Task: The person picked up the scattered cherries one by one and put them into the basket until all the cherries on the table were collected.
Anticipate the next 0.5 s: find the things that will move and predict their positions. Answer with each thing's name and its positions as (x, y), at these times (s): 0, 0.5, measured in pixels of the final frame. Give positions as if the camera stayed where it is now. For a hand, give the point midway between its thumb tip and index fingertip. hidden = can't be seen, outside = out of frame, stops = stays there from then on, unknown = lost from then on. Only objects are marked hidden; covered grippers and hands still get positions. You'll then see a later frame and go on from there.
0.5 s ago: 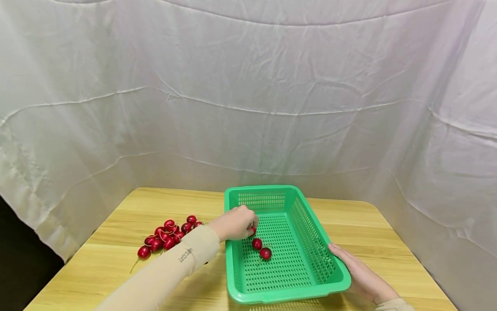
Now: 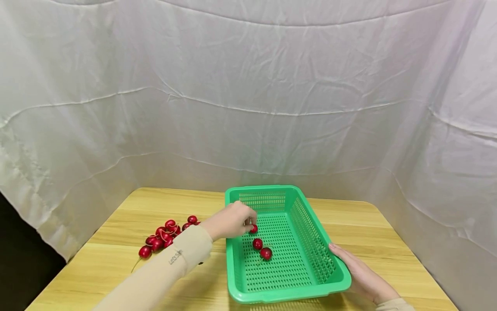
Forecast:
left hand: (253, 227) (243, 219)

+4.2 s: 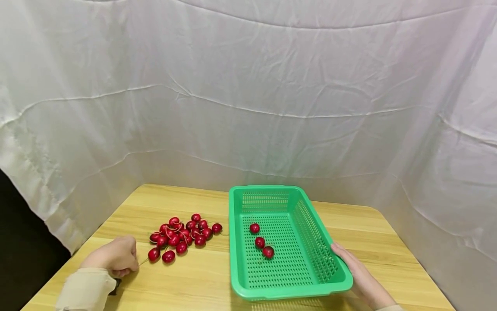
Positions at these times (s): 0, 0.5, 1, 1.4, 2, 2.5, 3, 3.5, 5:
red cherry: (154, 255) (153, 252) (154, 253) (156, 255) (154, 257) (153, 252) (163, 242) (188, 228) (250, 228)
left hand: (134, 267) (137, 261) (137, 257) (139, 255) (144, 246) (148, 239) (158, 228) (182, 213) (247, 213)

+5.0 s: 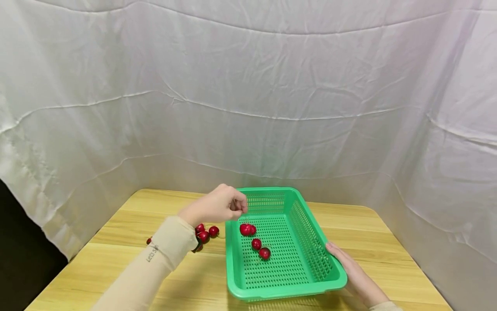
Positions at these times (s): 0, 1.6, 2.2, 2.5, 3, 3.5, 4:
red cherry: (245, 229) (251, 250) stops
left hand: (243, 214) (253, 238) (246, 231) (240, 228) (216, 223) (191, 236) (179, 244)

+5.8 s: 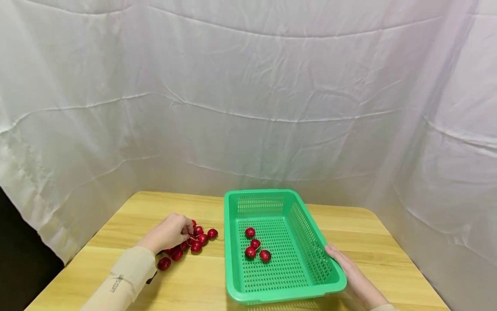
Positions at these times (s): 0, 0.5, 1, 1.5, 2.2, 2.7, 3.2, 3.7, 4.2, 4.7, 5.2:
red cherry: (196, 247) (195, 248) (194, 247) (200, 240) (218, 237) (237, 240) (252, 251) (248, 257) (248, 263) stops
left hand: (191, 237) (188, 238) (191, 235) (193, 230) (209, 225) (228, 227) (246, 235) (251, 244) (252, 246) (251, 243) (243, 238)

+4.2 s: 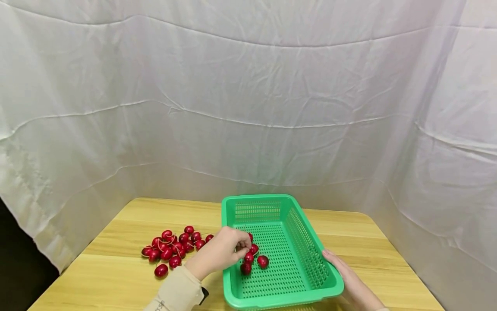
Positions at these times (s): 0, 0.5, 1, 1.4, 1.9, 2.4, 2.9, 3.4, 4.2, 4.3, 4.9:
left hand: (250, 251) (249, 248) (241, 243) (226, 240) (190, 251) (179, 257) (180, 258) (185, 258) (181, 264) (179, 265) (180, 269)

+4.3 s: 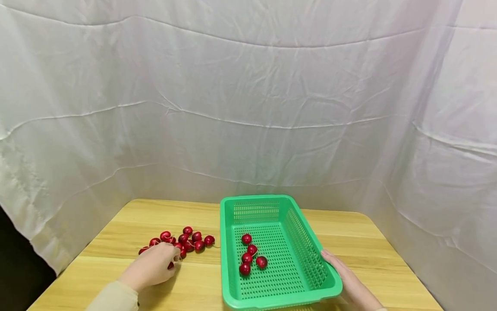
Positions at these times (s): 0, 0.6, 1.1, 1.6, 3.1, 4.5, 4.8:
red cherry: (170, 265) (173, 273) (172, 273) (175, 270) (182, 266) (214, 246) (222, 240)
left hand: (178, 267) (179, 270) (171, 267) (165, 268) (172, 263) (215, 240) (221, 237)

